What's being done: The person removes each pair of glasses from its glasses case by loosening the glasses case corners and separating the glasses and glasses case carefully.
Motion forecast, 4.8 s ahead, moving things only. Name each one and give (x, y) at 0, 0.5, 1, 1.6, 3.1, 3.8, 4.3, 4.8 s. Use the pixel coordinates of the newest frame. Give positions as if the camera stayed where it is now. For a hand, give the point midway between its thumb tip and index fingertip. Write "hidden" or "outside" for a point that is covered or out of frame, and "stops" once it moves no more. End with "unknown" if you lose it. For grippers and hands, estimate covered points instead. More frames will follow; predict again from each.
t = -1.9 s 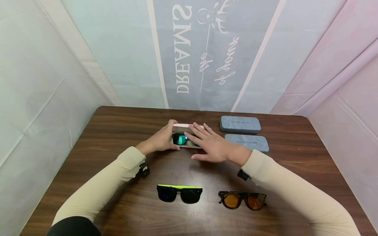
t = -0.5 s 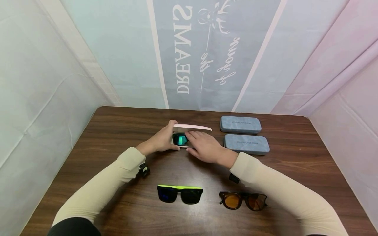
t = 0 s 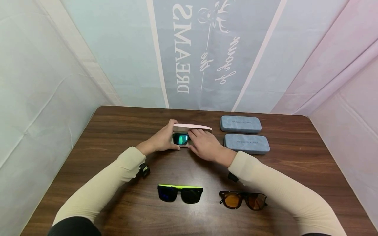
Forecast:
black sunglasses with blue-green mirrored lenses: (190, 140) (190, 140) (190, 139) (189, 139) (191, 139) (194, 142) (193, 148) (194, 152)
right hand: (191, 140) (191, 140) (191, 140) (192, 140) (194, 139) (197, 142) (197, 147) (197, 151)

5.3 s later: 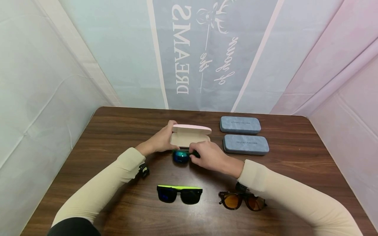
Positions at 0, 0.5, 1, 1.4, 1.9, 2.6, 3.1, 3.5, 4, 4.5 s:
black sunglasses with blue-green mirrored lenses: (191, 157) (185, 164) (180, 168) (179, 171) stops
right hand: (193, 157) (187, 163) (182, 167) (182, 170) (181, 170) (180, 169) (180, 166) (183, 159) (188, 146) (190, 131)

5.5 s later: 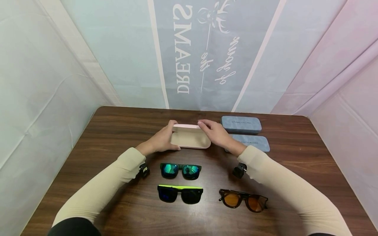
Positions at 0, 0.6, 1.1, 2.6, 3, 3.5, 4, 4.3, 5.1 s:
right hand: (201, 122) (200, 127) (199, 127) (198, 128) (198, 128) (198, 129) (198, 130) stops

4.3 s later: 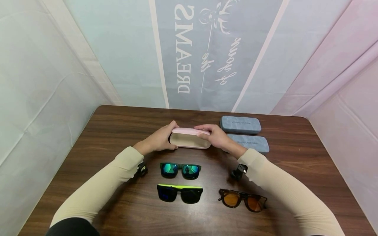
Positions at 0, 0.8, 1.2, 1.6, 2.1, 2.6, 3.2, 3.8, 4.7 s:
right hand: (198, 131) (198, 133) (198, 134) (198, 139) (198, 142) (199, 141) (200, 140) (200, 140) (202, 135)

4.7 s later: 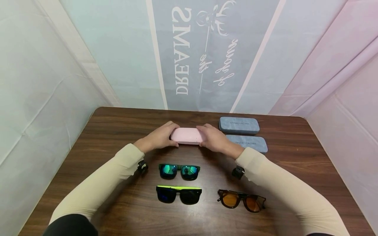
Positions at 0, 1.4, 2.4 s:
pink glasses case: (188, 136) (191, 124) (191, 125)
left hand: (182, 137) (186, 124) (186, 124)
right hand: (201, 136) (205, 122) (205, 123)

